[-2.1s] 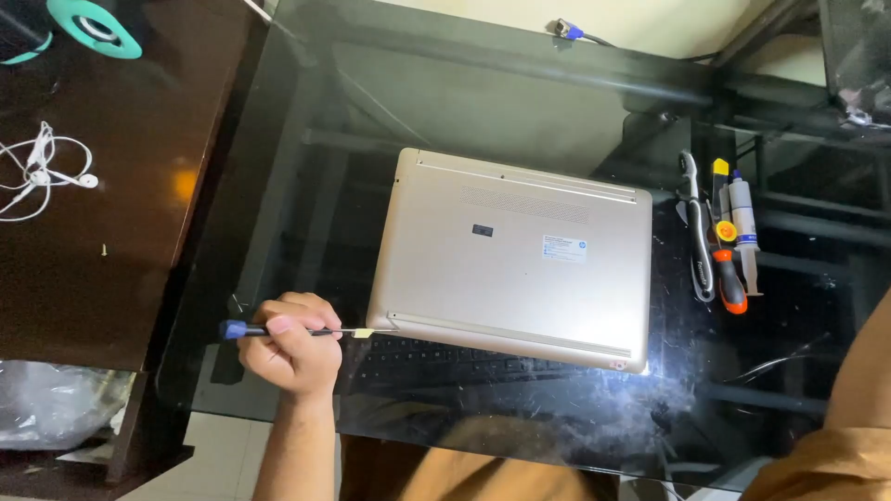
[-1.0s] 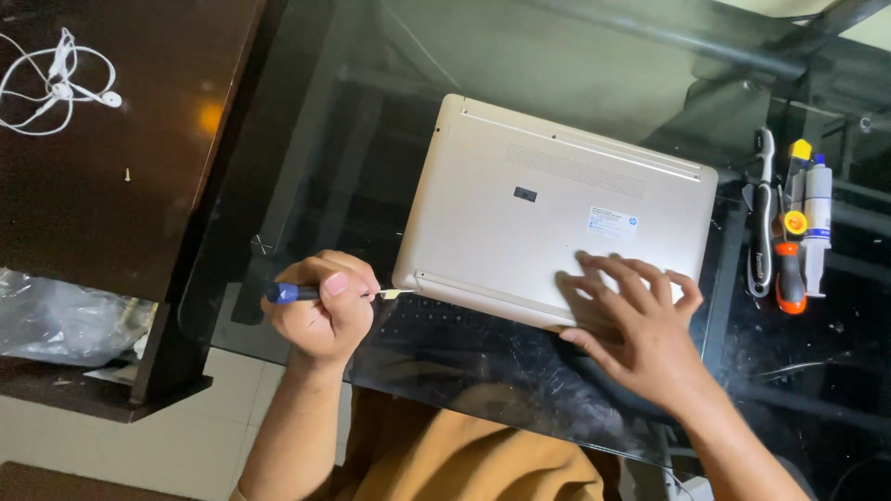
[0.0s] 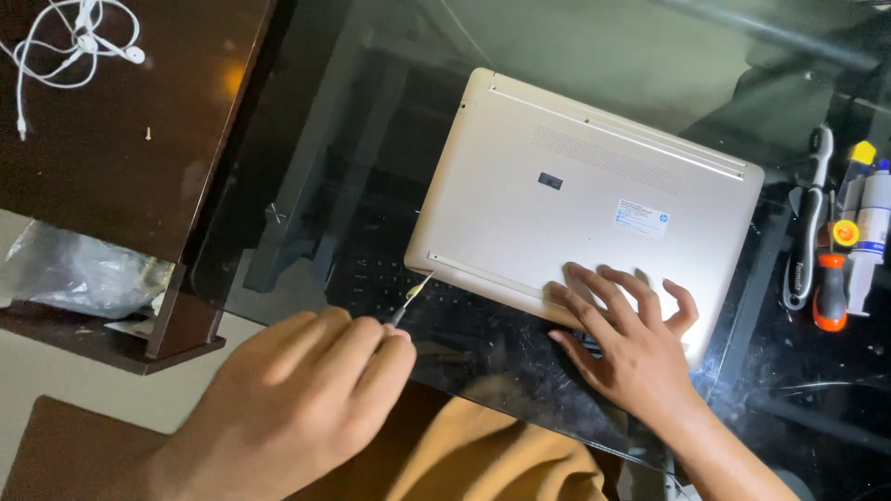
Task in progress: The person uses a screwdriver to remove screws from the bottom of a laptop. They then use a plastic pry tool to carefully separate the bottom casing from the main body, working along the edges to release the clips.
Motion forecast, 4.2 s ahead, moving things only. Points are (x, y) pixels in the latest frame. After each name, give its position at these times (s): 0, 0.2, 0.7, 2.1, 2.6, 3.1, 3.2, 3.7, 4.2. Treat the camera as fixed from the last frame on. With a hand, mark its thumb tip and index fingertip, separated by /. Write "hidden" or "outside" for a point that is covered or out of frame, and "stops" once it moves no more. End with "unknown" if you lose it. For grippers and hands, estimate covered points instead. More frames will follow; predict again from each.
blue-capped screwdriver with yellow tape: (397, 317) (406, 323) (407, 303) (427, 286) (424, 289) (428, 289) (442, 282) (424, 292) (422, 296)
left hand: (391, 337)/(386, 362) (389, 346)/(374, 377) (354, 326)/(346, 374) (349, 310)/(381, 341) (345, 310)/(375, 358) (351, 312)/(385, 346) (353, 308)/(391, 345) (340, 314)/(371, 356) (330, 316)/(362, 363)

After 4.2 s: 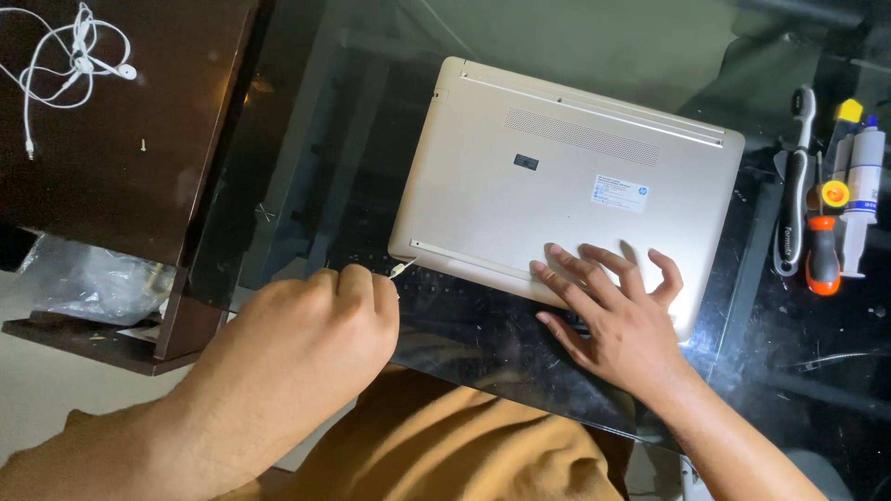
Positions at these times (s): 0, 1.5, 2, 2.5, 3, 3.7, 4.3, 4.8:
silver HP laptop: (567, 192) (567, 192) (561, 187) (539, 172) stops
blue-capped screwdriver with yellow tape: (393, 276) (529, 295) (461, 274) (586, 342) (599, 342) (648, 370) (642, 376) (645, 363)
left hand: (305, 298)/(336, 341) (527, 305)/(519, 294) (457, 283)/(446, 278) (561, 357)/(575, 352) (580, 359)/(586, 357) (652, 385)/(646, 379) (684, 408)/(648, 400) (672, 392)/(651, 383)
right hand: (540, 307)/(540, 263) (580, 299)/(582, 284) (613, 327)/(624, 235) (627, 336)/(624, 244) stops

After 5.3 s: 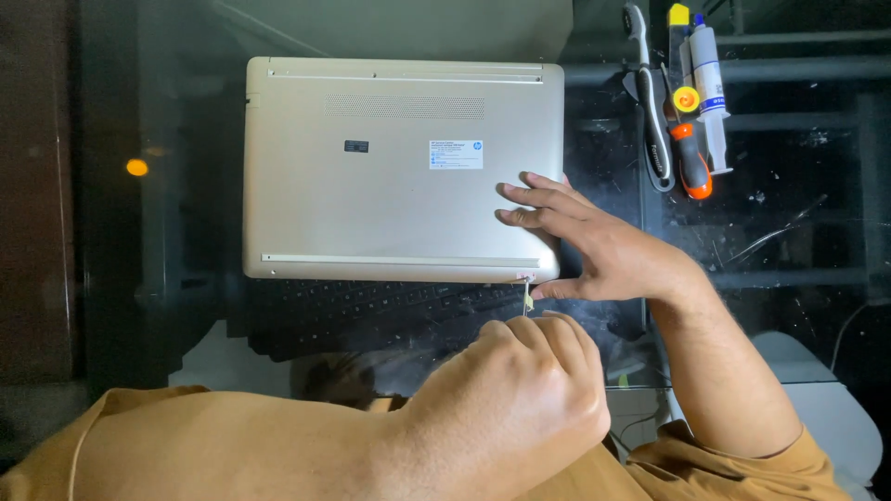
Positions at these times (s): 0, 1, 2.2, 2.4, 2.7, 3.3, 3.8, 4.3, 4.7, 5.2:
silver HP laptop: (404, 168) (404, 168) (404, 168) (404, 168) (404, 168) (402, 168) (404, 168) (407, 170) (384, 150) (379, 144)
blue-capped screwdriver with yellow tape: (526, 309) (526, 308) (521, 292) (514, 292) (502, 292) (474, 293) (485, 298) (505, 303) (500, 290) (512, 262)
left hand: (570, 349)/(540, 348) (557, 353)/(549, 347) (567, 350)/(563, 322) (559, 336)/(543, 360) (547, 336)/(537, 370) (435, 306)/(427, 328) (451, 311)/(454, 333) (463, 323)/(473, 350) (464, 315)/(461, 351) (473, 290)/(477, 338)
right hand: (532, 301)/(500, 218) (532, 299)/(500, 218) (523, 292)/(495, 222) (530, 288)/(517, 264) (534, 296)/(526, 279) (538, 299)/(534, 261) (540, 306)/(524, 253) (550, 304)/(529, 250) (523, 279)/(506, 228) (517, 262)/(502, 218)

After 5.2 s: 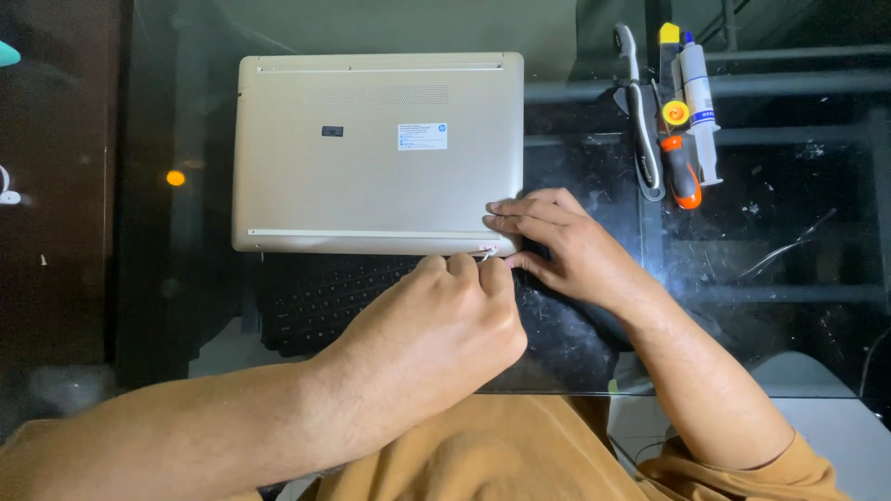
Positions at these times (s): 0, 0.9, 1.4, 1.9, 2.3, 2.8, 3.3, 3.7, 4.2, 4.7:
blue-capped screwdriver with yellow tape: (484, 259) (483, 260) (482, 261) (477, 271) (480, 275) (469, 269) (472, 259) (474, 251) (378, 260) (327, 274)
left hand: (448, 285)/(451, 329) (444, 277)/(451, 329) (459, 294)/(468, 318) (462, 306)/(465, 345) (471, 305)/(466, 339) (459, 293)/(458, 317) (430, 274)/(440, 301) (427, 276)/(437, 310) (384, 283)/(333, 303) (325, 288)/(280, 319)
right hand: (501, 264)/(487, 222) (500, 252)/(497, 239) (494, 270)/(490, 243) (498, 264)/(490, 242) (498, 265)/(490, 245) (494, 253)/(501, 241) (498, 250)/(517, 218) (494, 250)/(519, 205) (489, 253)/(495, 245) (496, 256)/(484, 248)

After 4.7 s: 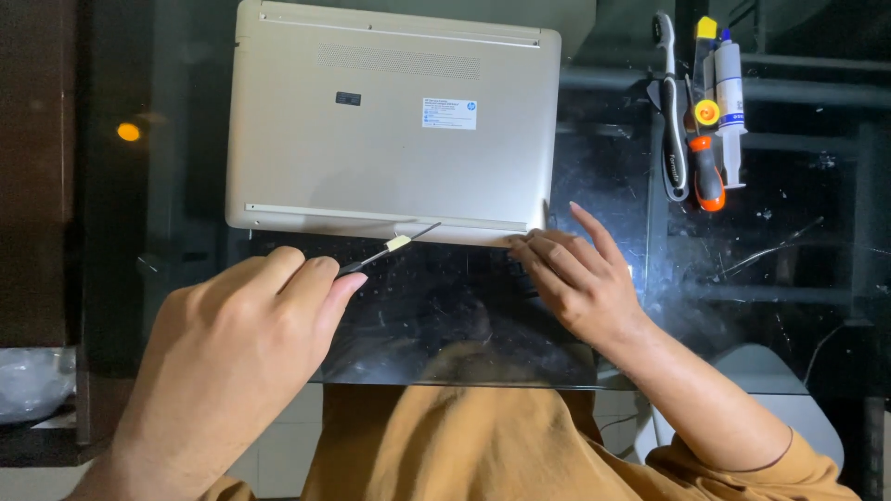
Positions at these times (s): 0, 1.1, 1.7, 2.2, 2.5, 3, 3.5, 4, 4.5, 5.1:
silver HP laptop: (393, 121) (395, 122) (394, 122) (389, 121) (393, 123) (431, 189) (446, 199) stops
blue-capped screwdriver with yellow tape: (356, 266) (404, 251) (410, 239) (152, 113) (153, 122) (114, 184) (66, 180) (132, 178) (162, 156) (199, 65)
left hand: (353, 281)/(304, 315) (368, 284)/(319, 312) (373, 281)/(321, 313) (192, 147)/(186, 158) (210, 138)/(214, 157) (276, 226)/(247, 245) (207, 208)/(212, 212) (238, 203)/(229, 199) (246, 165)/(234, 167) (294, 230)/(274, 217)
right hand: (525, 251)/(514, 243) (532, 250)/(513, 245) (530, 249)/(514, 243) (539, 220)/(570, 190) (547, 204)/(567, 168) (601, 246)/(615, 211) (596, 259)/(618, 209) (548, 320)/(601, 213) (547, 328)/(608, 226) (544, 325)/(616, 251)

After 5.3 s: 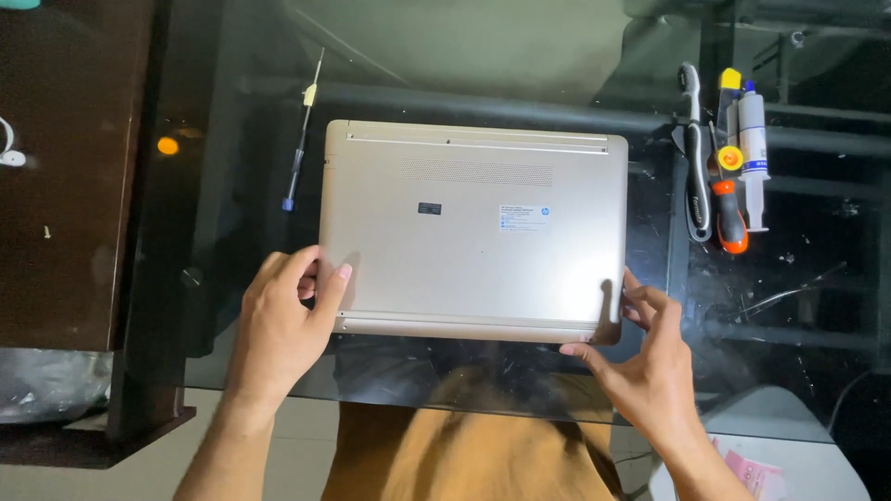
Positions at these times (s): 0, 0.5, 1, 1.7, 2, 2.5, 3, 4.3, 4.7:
silver HP laptop: (473, 231) (472, 230) (475, 230) (487, 217) (488, 208) (491, 217) (481, 221) (478, 222) (470, 231)
black plastic pry tool: (681, 138) (681, 138) (681, 138) (681, 138) (681, 138) (681, 138) hidden (744, 139) (756, 407)
left hand: (346, 277)/(327, 258) (379, 349)/(337, 247) (369, 324)/(363, 278) (363, 291)/(332, 224) (346, 244)/(327, 189) (354, 256)/(333, 205) (358, 261)/(329, 204) (363, 278)/(314, 217) (332, 241)/(290, 205)
right hand: (566, 354)/(637, 300) (586, 347)/(653, 323) (621, 360)/(668, 297) (717, 353)/(652, 286) (688, 337)/(638, 303) (730, 193)/(733, 170) (689, 166)/(709, 152) (748, 166)/(761, 164) (773, 382)/(696, 407)

